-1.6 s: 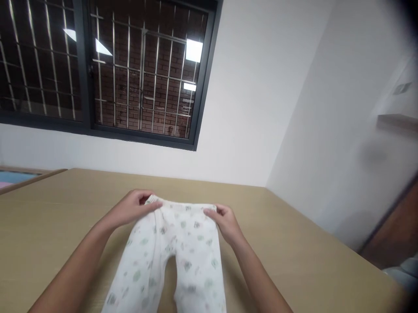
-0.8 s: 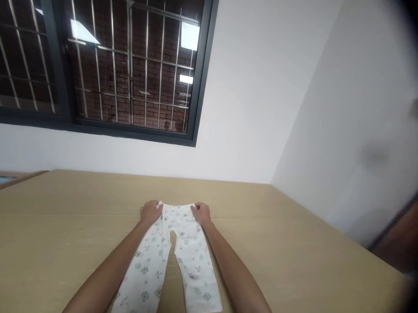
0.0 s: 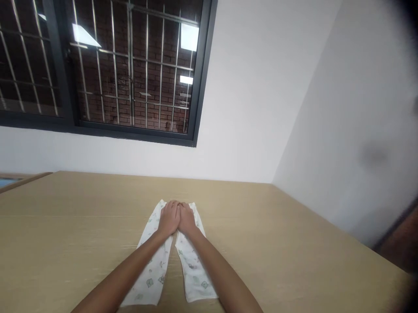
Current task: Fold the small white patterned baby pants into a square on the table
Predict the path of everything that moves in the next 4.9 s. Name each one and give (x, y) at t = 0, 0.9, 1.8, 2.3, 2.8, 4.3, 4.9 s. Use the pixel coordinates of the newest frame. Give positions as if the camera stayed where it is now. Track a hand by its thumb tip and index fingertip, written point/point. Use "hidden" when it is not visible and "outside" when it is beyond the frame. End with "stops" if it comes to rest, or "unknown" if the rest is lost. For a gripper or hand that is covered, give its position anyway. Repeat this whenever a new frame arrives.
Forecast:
white patterned baby pants: (176, 245) (172, 241) (155, 243) (156, 244) (155, 248) (170, 251) (171, 248)
left hand: (177, 206)/(180, 203) (214, 290)/(213, 279) (132, 257)/(136, 255) unknown
right hand: (176, 211)/(175, 208) (193, 202)/(191, 201) (169, 196)/(170, 194) (161, 198)/(161, 200) (153, 208)/(150, 205) (169, 208)/(166, 200) (181, 226)/(174, 223)

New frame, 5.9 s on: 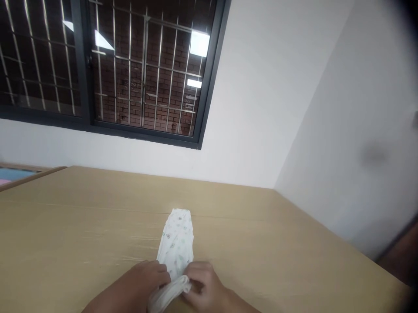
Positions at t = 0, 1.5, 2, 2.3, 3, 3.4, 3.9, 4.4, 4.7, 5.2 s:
white patterned baby pants: (176, 251) (179, 228) (181, 229) (181, 229) (183, 223) (184, 221) (183, 224) (181, 229) (182, 224) (181, 224)
right hand: (181, 289)/(190, 296) (174, 227)/(173, 212) (179, 224)/(177, 210) (181, 222)/(180, 210) (192, 225)/(191, 213) (188, 244)/(186, 225) (187, 239)/(185, 236) (190, 230)/(186, 229) (188, 214)/(187, 214) (189, 212)/(187, 213)

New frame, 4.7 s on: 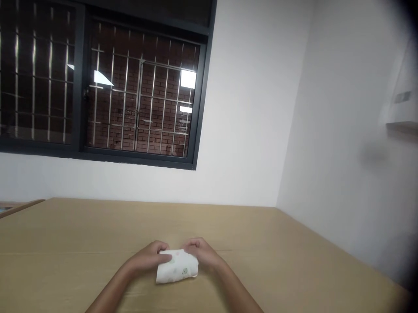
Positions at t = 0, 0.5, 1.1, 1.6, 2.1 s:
left hand: (170, 257)/(166, 259) (168, 253)/(166, 256) (183, 254)/(183, 244) (175, 256)/(174, 245) (173, 256)/(170, 242)
right hand: (184, 250)/(182, 250) (185, 246)/(183, 247) (167, 269)/(165, 247) (177, 261)/(175, 247) (186, 257)/(191, 242)

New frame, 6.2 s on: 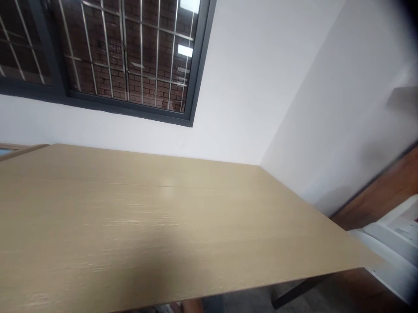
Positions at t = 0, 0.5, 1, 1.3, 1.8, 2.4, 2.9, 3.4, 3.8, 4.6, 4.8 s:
white patterned baby pants: hidden hidden (179, 275) (181, 218) (173, 206) (171, 205) (171, 208) (171, 205) (170, 206) (156, 211) (155, 213)
right hand: (169, 310)/(170, 290) (174, 278)/(171, 286) (216, 251)/(214, 247) (201, 184)/(202, 187) (186, 178)/(192, 183) (187, 180)/(190, 182) (188, 179)/(188, 178) (189, 176)/(187, 174) (186, 172)/(185, 172) (160, 173)/(158, 171) (157, 177)/(156, 173)

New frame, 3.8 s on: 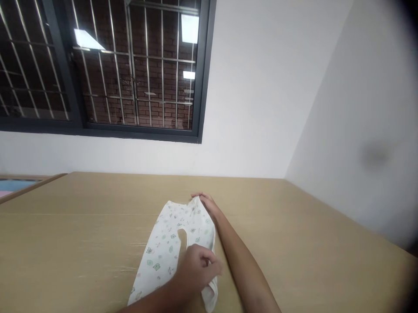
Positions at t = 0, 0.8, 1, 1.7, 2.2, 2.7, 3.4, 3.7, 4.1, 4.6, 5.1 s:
white patterned baby pants: (179, 247) (164, 250) (162, 254) (183, 239) (182, 233) (183, 243) (185, 239) (183, 242) (183, 247) stops
right hand: (197, 197)/(196, 196) (168, 200)/(166, 197) (165, 205)/(163, 199) (180, 216)/(178, 208) (166, 263)/(151, 257) (172, 240)/(161, 226) (179, 200)/(176, 195) (185, 209)/(180, 205) (200, 250)/(195, 252) (193, 290)/(188, 283) (194, 289)/(195, 286)

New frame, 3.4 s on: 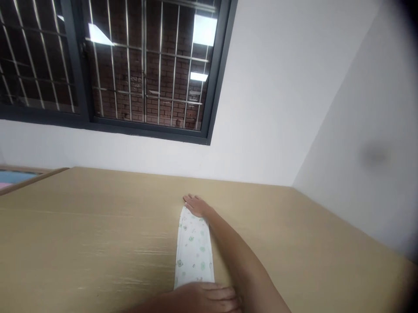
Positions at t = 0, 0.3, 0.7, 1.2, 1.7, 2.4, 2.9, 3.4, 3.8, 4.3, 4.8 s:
white patterned baby pants: (193, 248) (193, 252) (194, 258) (194, 256) (194, 259) (198, 247) (195, 227) (195, 230) (198, 231) stops
left hand: outside outside/(230, 308) outside (196, 312)/(198, 306) outside/(181, 309) (194, 228)/(182, 233) (189, 208)/(184, 210) (203, 218)/(200, 210) (200, 225)/(197, 212) (186, 228)/(186, 215) (185, 246)/(188, 240)
right hand: (185, 203)/(181, 197) (193, 214)/(188, 210) (213, 264)/(208, 265) (207, 311)/(201, 302) (208, 309)/(208, 306) (211, 237)/(212, 241) (204, 210)/(204, 212) unknown

